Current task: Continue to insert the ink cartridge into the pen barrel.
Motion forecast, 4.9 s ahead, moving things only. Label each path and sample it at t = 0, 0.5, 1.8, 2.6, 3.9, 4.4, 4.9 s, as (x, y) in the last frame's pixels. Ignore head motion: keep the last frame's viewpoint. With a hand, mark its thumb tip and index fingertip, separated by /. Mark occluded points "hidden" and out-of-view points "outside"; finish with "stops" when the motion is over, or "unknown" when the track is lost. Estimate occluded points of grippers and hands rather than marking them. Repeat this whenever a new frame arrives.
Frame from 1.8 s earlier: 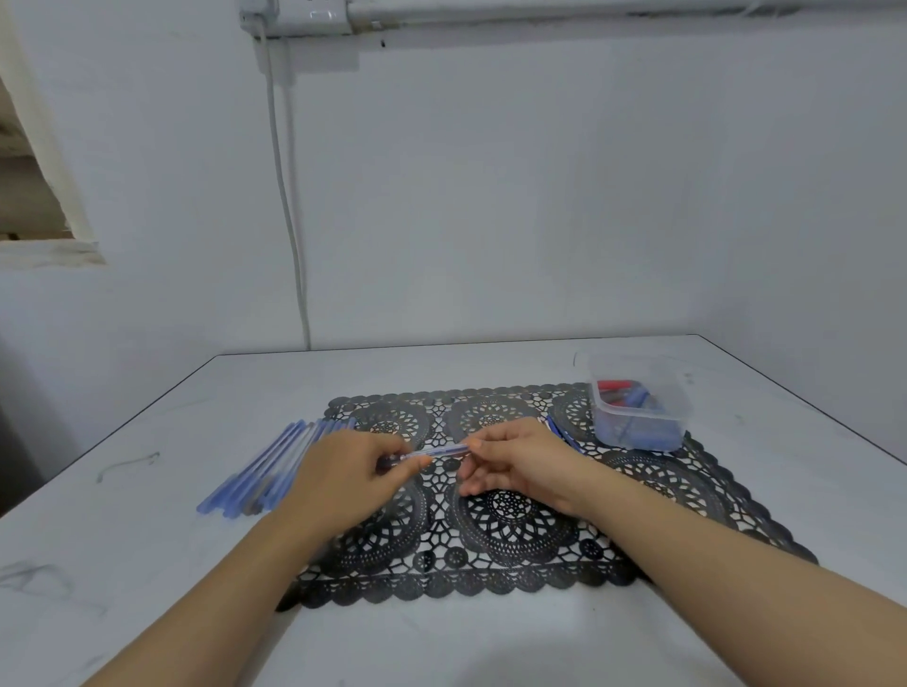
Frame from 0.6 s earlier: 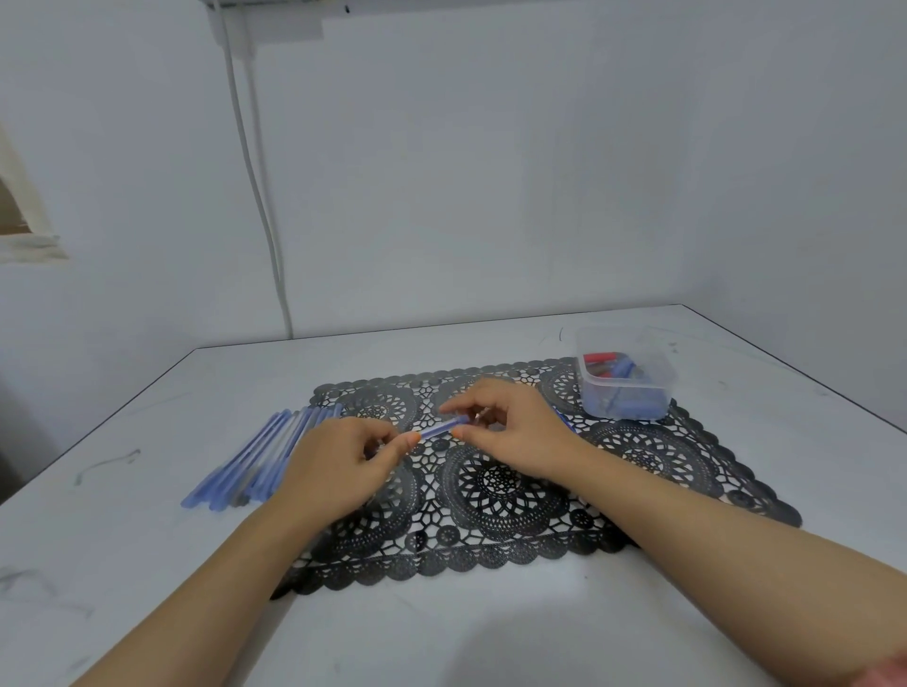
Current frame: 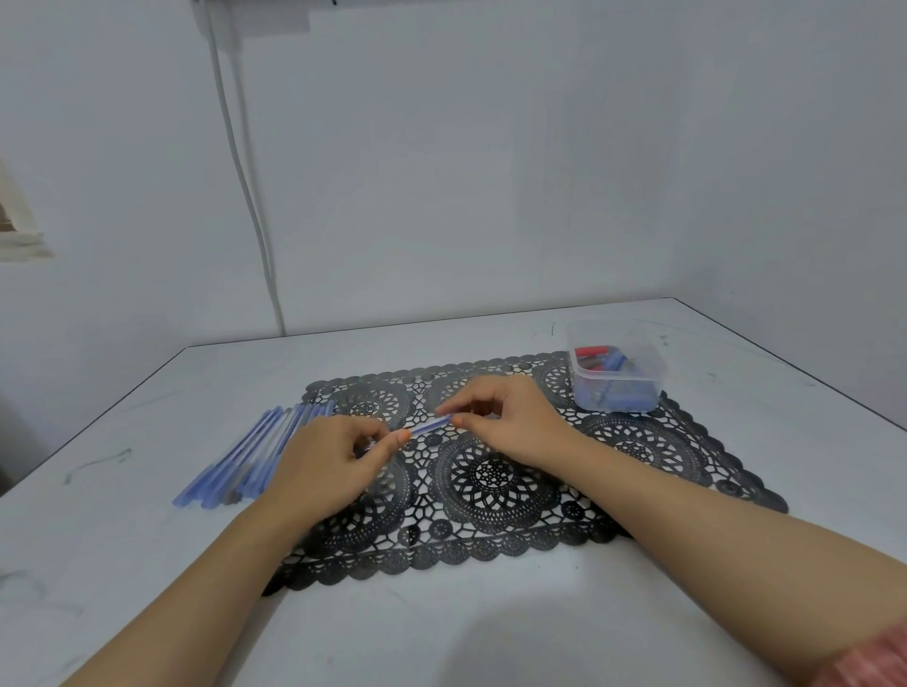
translucent pen barrel: (411, 431) (409, 437) (390, 433) (379, 417) (390, 422) stops
blue ink cartridge: hidden hidden hidden (415, 399) (411, 415) (428, 410) (477, 381)
left hand: (407, 424)/(393, 458) (408, 430)/(392, 461) (396, 427)/(359, 464) (376, 413)/(336, 445) (388, 419)/(351, 456) (385, 418)/(343, 444) (382, 417)/(347, 444)
right hand: (452, 416)/(435, 406) (444, 421)/(424, 402) (453, 416)/(430, 410) (473, 387)/(480, 397) (446, 416)/(413, 395) (475, 422)/(443, 403) (529, 378)/(502, 361)

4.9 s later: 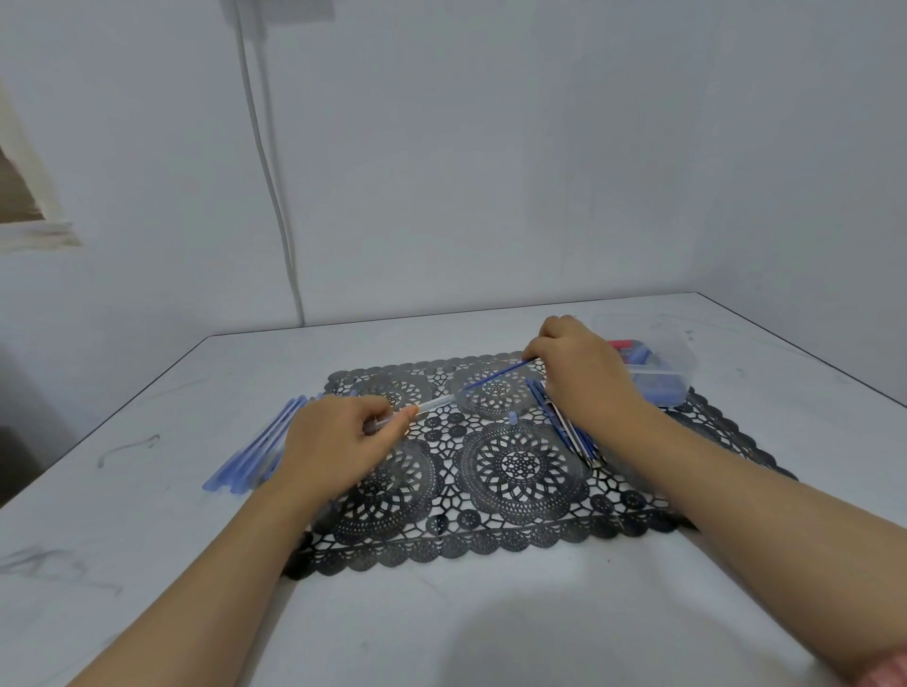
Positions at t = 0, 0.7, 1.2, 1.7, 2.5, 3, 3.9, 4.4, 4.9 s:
blue ink cartridge: (502, 373) (563, 415) hidden hidden hidden hidden hidden hidden hidden
blue ink cartridge: hidden hidden hidden hidden hidden hidden (577, 290) (550, 341) (524, 392)
right hand: (555, 370)/(528, 353) (568, 392)/(547, 412) (561, 333)/(532, 340) (624, 356)/(628, 352) (619, 373)/(627, 368) (611, 360)/(611, 358) (569, 297)/(572, 298) (542, 352)/(525, 327) (522, 389)/(483, 377)

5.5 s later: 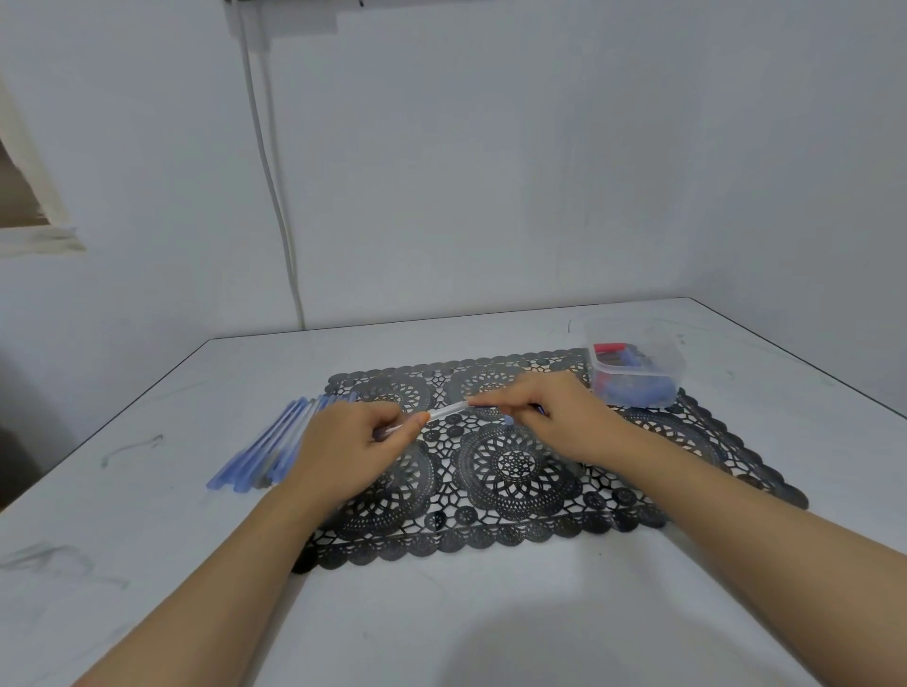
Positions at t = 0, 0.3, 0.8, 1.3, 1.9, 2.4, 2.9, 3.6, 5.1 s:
blue ink cartridge: (507, 405) (505, 401) (504, 398) (493, 401) (483, 405) (460, 417) (442, 412) (440, 412) hidden
small blue pen tip: (509, 421) (509, 421) (509, 421) (509, 421) (509, 421) (509, 421) (509, 421) (499, 411) (488, 403)
left hand: (423, 413)/(385, 444) (424, 414)/(388, 445) (424, 413)/(388, 447) (424, 415)/(387, 449) (430, 416)/(393, 457) (440, 420)/(404, 455) (428, 412)/(394, 438) (427, 411)/(396, 442) (441, 417)/(409, 459)
right hand: (513, 403)/(465, 390) (514, 398)/(468, 387) (512, 395)/(472, 386) (489, 398)/(482, 393) (495, 394)/(493, 390) (501, 422)/(458, 404) (533, 386)/(498, 370) (497, 409)/(489, 405) (485, 382)/(481, 411)

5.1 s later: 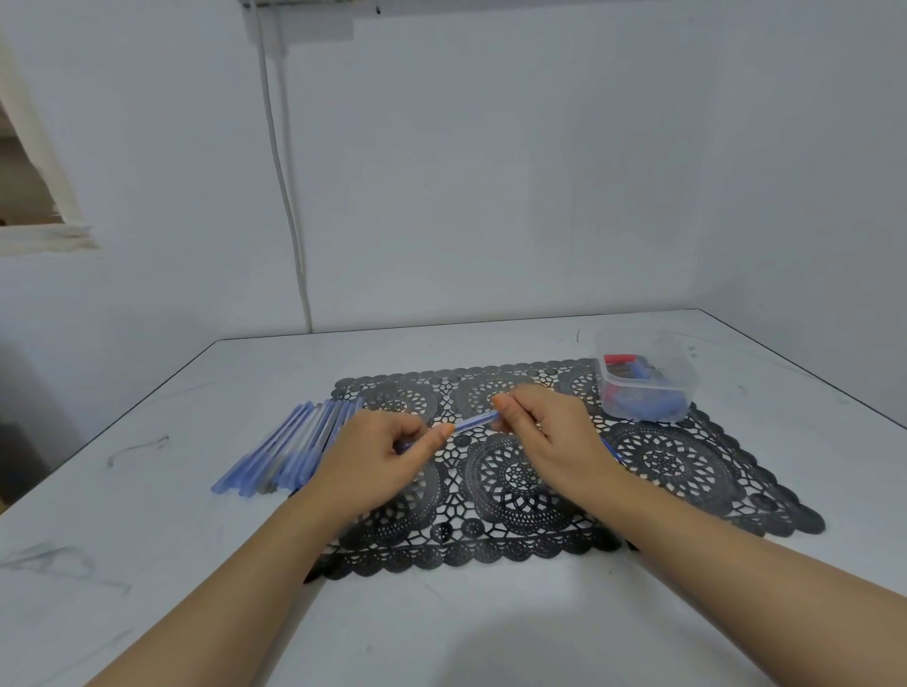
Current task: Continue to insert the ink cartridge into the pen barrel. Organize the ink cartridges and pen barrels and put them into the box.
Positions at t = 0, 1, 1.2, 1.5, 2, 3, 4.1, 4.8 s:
translucent pen barrel: (449, 429) (449, 429) (447, 428) (446, 427) (330, 365) hidden hidden hidden
left hand: (450, 427)/(416, 469) (447, 427)/(430, 457) (445, 424)/(425, 459) (446, 423)/(408, 450) (323, 364)/(324, 389) (289, 433)/(276, 435) (520, 404)/(499, 411) (575, 408)/(534, 397)
right hand: (495, 393)/(490, 422) (488, 403)/(491, 421) (490, 406)/(488, 413) (492, 402)/(500, 435) (445, 479)/(448, 425) (449, 502)/(442, 436) (579, 431)/(595, 433) (564, 434)/(600, 430)

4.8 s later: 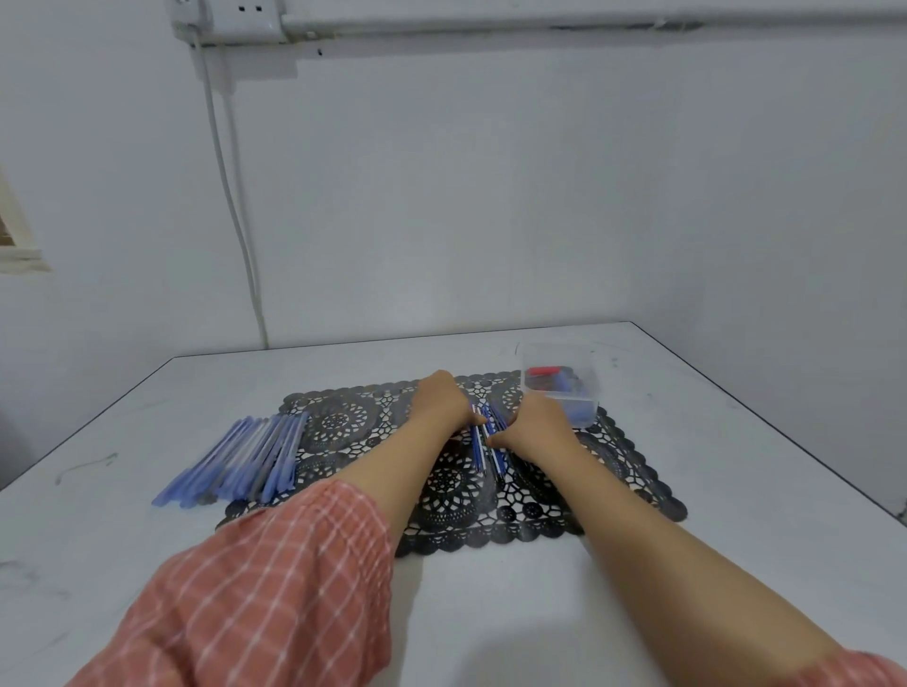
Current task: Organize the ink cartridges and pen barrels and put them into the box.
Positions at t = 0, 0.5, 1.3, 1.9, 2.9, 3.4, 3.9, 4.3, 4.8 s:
clear plastic box: (560, 385) (560, 385) (560, 385) (560, 385) (560, 385) (560, 385) (560, 385) (560, 385) (541, 393)
bunch of blue ink cartridges: (478, 436) (456, 431) (434, 440) (424, 447) (499, 315) (534, 348) (542, 370) (519, 402) (519, 402)
bunch of blue ink cartridges: (499, 439) (505, 432) (511, 436) (510, 440) (579, 312) (571, 347) (569, 369) (531, 399) (531, 399)
left hand: (496, 417)/(461, 407) (463, 412)/(455, 403) (440, 450)/(437, 432) (439, 446)/(438, 426) (488, 300)/(502, 290) (535, 343)/(542, 336) (532, 348)/(536, 335) (527, 335)/(527, 333) (504, 373)/(512, 374)
right hand: (485, 440)/(513, 436) (517, 431)/(511, 424) (505, 447)/(512, 426) (510, 448)/(503, 436) (572, 323)/(559, 306) (560, 345)/(557, 343) (560, 357)/(555, 357) (580, 346)/(571, 342) (570, 370)/(557, 346)

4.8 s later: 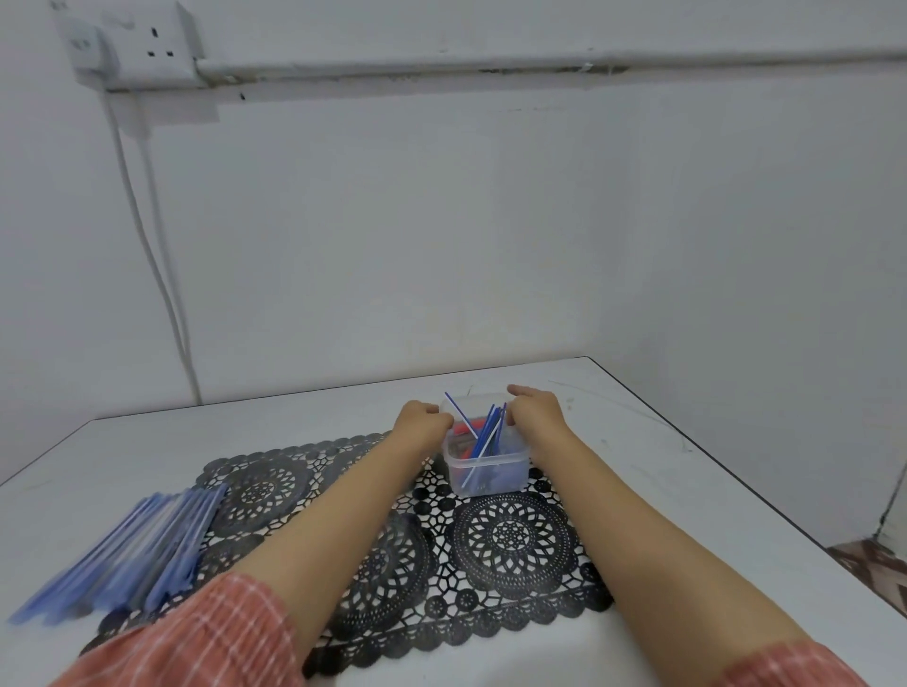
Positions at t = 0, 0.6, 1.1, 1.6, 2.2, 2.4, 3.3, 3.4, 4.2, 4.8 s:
clear plastic box: (485, 449) (467, 478) (468, 470) stops
translucent blue pen: hidden hidden hidden outside outside (67, 510) (220, 570) stops
translucent blue pen: hidden hidden (179, 546) (164, 554) (193, 549) (245, 520) (262, 555) (255, 560) stops
translucent blue pen: hidden hidden hidden hidden hidden hidden hidden hidden (84, 557) (174, 524)
translucent blue pen: hidden hidden hidden hidden (174, 551) (174, 551) hidden hidden (178, 551) (267, 509)
left hand: (446, 427)/(457, 426) (415, 442)/(418, 445) (103, 484)/(122, 480) (56, 567)/(49, 568) (55, 546)/(39, 540) (139, 504)/(124, 507) (270, 546)/(266, 541) (239, 522)/(239, 520) (53, 571)/(50, 561) (172, 526)/(165, 529)
right hand: (516, 421)/(504, 393) (471, 426)/(470, 404) (245, 502)/(237, 504) (202, 524)/(199, 526) (229, 512)/(227, 518) (277, 488)/(279, 492) (310, 500)/(320, 509) (300, 492)/(295, 488) (192, 533)/(176, 534) (253, 499)/(263, 496)

